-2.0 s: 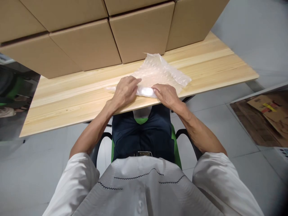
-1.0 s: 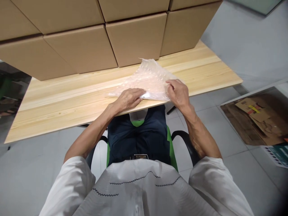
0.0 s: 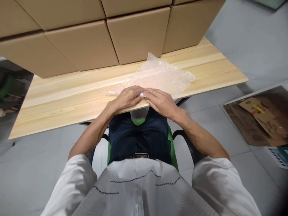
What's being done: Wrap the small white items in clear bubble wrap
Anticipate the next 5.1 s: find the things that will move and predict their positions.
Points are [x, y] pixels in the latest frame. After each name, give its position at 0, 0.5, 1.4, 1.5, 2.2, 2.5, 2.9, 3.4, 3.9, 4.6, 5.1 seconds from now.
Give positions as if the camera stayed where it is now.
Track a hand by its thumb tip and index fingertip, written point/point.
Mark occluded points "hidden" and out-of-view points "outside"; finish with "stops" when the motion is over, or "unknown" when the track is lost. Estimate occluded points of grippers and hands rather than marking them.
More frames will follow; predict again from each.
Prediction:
left hand: [143, 97]/[146, 96] [142, 91]/[144, 87] [142, 85]/[143, 87] [142, 85]/[142, 86] [140, 94]/[141, 90] [141, 93]/[140, 90] [140, 88]/[136, 92] [133, 84]/[132, 88] [148, 91]/[152, 84] [148, 90]/[149, 86] [145, 91]/[143, 87]
right hand: [148, 99]/[141, 94] [153, 89]/[147, 85] [174, 77]/[169, 76] [162, 82]/[154, 79] [149, 93]/[144, 88] [149, 93]/[145, 87] [152, 87]/[151, 87] [153, 80]/[156, 82] [154, 78]/[155, 78] [156, 86]/[151, 82] [151, 90]/[150, 86]

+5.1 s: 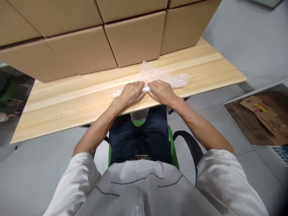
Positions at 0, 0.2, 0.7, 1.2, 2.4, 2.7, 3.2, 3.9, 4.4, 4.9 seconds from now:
clear bubble wrap around a small white item: [148, 83] [147, 83] [146, 83] [144, 78] [144, 88] [144, 88] [144, 90] [148, 88] [151, 89] [147, 87]
left hand: [144, 93]/[142, 89] [140, 93]/[141, 90] [136, 92]/[140, 89] [141, 93]/[141, 81] [144, 100]/[139, 76] [142, 101]/[141, 84] [137, 100]/[140, 94] [142, 100]/[142, 96] [141, 101]/[144, 91] [142, 104]/[148, 97]
right hand: [149, 91]/[148, 88] [148, 91]/[147, 89] [147, 90]/[145, 87] [147, 84]/[149, 84] [141, 96]/[143, 94] [140, 99]/[141, 97] [140, 101]/[139, 98] [146, 100]/[142, 98] [156, 97]/[157, 100] [152, 87]/[150, 87]

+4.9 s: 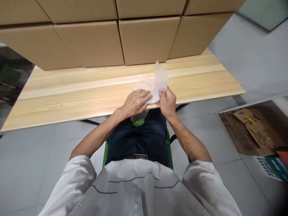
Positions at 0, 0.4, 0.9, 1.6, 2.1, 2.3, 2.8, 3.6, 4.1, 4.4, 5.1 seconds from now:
clear bubble wrap around a small white item: [153, 88] [145, 89] [144, 90] [145, 93] [144, 89] [144, 86] [144, 87] [144, 90] [142, 91] [139, 88] [137, 86]
left hand: [146, 104]/[152, 98] [146, 104]/[149, 102] [145, 104]/[150, 101] [144, 105]/[145, 89] [144, 95]/[140, 86] [145, 85]/[140, 84] [144, 76]/[139, 79] [144, 87]/[146, 78] [142, 89]/[145, 79] [140, 86]/[140, 77] [139, 92]/[136, 78]
right hand: [159, 89]/[155, 88] [151, 96]/[143, 86] [145, 103]/[140, 91] [147, 103]/[143, 97] [148, 92]/[146, 88] [147, 82]/[146, 83] [147, 78]/[148, 84] [148, 84]/[146, 84] [147, 87]/[146, 88] [143, 90]/[145, 90] [139, 83]/[133, 75]

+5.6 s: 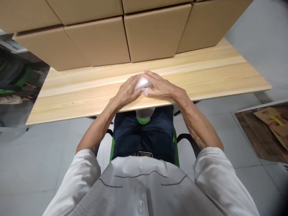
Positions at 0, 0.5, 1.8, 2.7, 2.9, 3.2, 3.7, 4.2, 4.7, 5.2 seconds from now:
clear bubble wrap around a small white item: [143, 84] [143, 83] [142, 85] [138, 86] [136, 87] [143, 84] [145, 83] [144, 86] stops
left hand: [145, 91]/[142, 76] [145, 91]/[143, 76] [140, 93]/[141, 78] [136, 96]/[136, 80] [131, 95]/[129, 79] [143, 82]/[142, 72] [147, 88]/[140, 77] [144, 89]/[141, 82] [146, 88]/[140, 81] [147, 90]/[140, 79]
right hand: [143, 95]/[140, 74] [144, 89]/[139, 77] [144, 88]/[140, 78] [146, 88]/[139, 79] [146, 87]/[139, 78] [146, 86]/[140, 78] [150, 90]/[146, 75] [133, 82]/[131, 78] [139, 76]/[137, 81] [142, 76]/[139, 79]

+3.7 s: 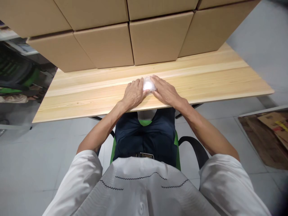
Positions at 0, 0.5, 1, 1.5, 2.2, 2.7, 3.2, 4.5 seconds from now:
left hand: [150, 90]/[143, 79] [147, 91]/[144, 84] [149, 90]/[144, 83] [150, 92]/[143, 81] [148, 93]/[144, 82] [149, 93]/[145, 82] [149, 94]/[145, 83] [145, 99]/[142, 82]
right hand: [152, 92]/[150, 78] [137, 84]/[134, 80] [143, 78]/[140, 83] [146, 79]/[142, 81] [150, 81]/[148, 78] [158, 75]/[155, 68] [147, 85]/[142, 81] [152, 85]/[149, 76]

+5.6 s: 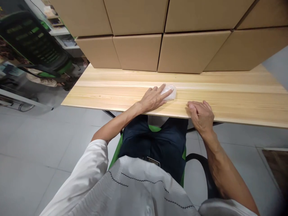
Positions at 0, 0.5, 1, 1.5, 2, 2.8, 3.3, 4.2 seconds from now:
clear bubble wrap around a small white item: [168, 92] [145, 76] [150, 78] [146, 80] [146, 80] [149, 78] [148, 79] [151, 81]
left hand: [163, 101]/[172, 90] [150, 83]/[147, 72] [152, 83]/[149, 70] [124, 67]/[137, 63] [129, 70]/[128, 75] [148, 86]/[142, 74] [149, 87]/[142, 76] [155, 76]/[154, 65]
right hand: [191, 106]/[185, 106] [189, 106]/[184, 106] [188, 106]/[183, 106] [187, 107]/[183, 107] [188, 106]/[183, 106] [170, 100]/[170, 93] [177, 100]/[176, 93] [178, 101]/[177, 97]

